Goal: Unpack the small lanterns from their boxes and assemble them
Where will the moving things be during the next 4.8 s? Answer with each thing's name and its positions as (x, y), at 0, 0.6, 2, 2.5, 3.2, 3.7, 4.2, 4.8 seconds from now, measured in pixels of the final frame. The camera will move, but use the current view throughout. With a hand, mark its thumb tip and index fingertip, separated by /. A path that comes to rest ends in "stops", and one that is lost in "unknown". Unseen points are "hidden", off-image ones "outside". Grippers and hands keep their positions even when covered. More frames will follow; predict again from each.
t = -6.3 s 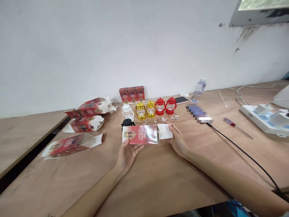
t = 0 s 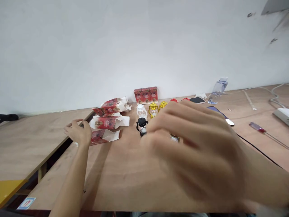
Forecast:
black and antique gold lantern: hidden (173, 137) (164, 155) (164, 157) (168, 167) (153, 164) (151, 155) (148, 149)
thin wire lantern handle: hidden hidden (174, 147) (186, 145) (154, 135) stops
small white battery cover: hidden hidden hidden hidden hidden (158, 150) (155, 142) (152, 136)
left hand: (88, 119)/(83, 118) (145, 143)/(147, 139) (158, 161)/(162, 150) (162, 167)/(163, 154) (160, 175)/(163, 157) (149, 156)/(157, 151) (146, 145)/(159, 152) (144, 140)/(155, 145)
right hand: (153, 147)/(144, 150) (171, 145)/(169, 143) (176, 140)/(177, 147) (188, 135)/(184, 139) (166, 142)/(168, 143) (159, 139)/(161, 140) (157, 129)/(159, 129) (160, 126)/(161, 126)

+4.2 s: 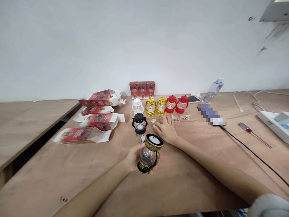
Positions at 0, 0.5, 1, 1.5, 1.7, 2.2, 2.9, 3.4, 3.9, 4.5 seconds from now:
black and antique gold lantern: (149, 154) (146, 148) (145, 149) (144, 154) (145, 150) (144, 147) (144, 145) stops
small white battery cover: (154, 140) (150, 133) (152, 137) (155, 148) (154, 146) (151, 140) (154, 140) hidden hidden hidden
left hand: (145, 144)/(158, 152) (141, 137)/(153, 144) (142, 139)/(153, 148) (147, 152)/(153, 144) (151, 148)/(154, 143) (143, 146)/(150, 137) (149, 146)/(150, 137) (148, 143)/(149, 136) (149, 145)/(149, 137) (148, 146)/(149, 137)
right hand: (154, 126)/(155, 126) (157, 123)/(158, 123) (159, 130)/(155, 131) (156, 146)/(159, 149) (159, 142)/(160, 146) (158, 132)/(159, 134) (157, 140)/(154, 140) (155, 139)/(154, 142) (156, 141)/(155, 143) (157, 142)/(156, 145)

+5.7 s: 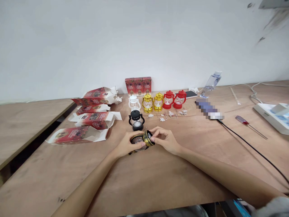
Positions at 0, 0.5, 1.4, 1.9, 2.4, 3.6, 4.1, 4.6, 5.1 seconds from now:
small white battery cover: hidden hidden hidden (153, 136) (155, 127) (153, 135) (151, 134) stops
right hand: (151, 140)/(154, 141) (152, 142)/(157, 143) (153, 141)/(155, 142) (155, 137)/(155, 138) (158, 127)/(157, 129) (156, 137)/(154, 138) (149, 137)/(150, 139) stops

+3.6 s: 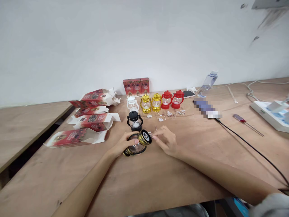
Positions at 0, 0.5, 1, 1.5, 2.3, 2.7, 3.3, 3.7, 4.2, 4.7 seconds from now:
right hand: (154, 137)/(153, 139) (148, 138)/(148, 139) (147, 139)/(149, 141) (148, 139)/(149, 140) (148, 139)/(150, 142) (148, 140)/(152, 142) (148, 139)/(150, 141) (148, 138)/(150, 140) (149, 138)/(150, 141) (151, 138)/(152, 141)

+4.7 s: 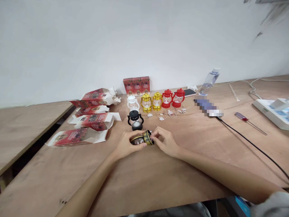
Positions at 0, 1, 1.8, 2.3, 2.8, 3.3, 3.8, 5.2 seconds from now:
right hand: (152, 137)/(153, 140) (154, 138)/(153, 139) (153, 140)/(151, 138) (154, 138)/(152, 138) (154, 139)/(153, 140) (154, 139)/(152, 140) (155, 139)/(153, 140) (155, 130)/(150, 129)

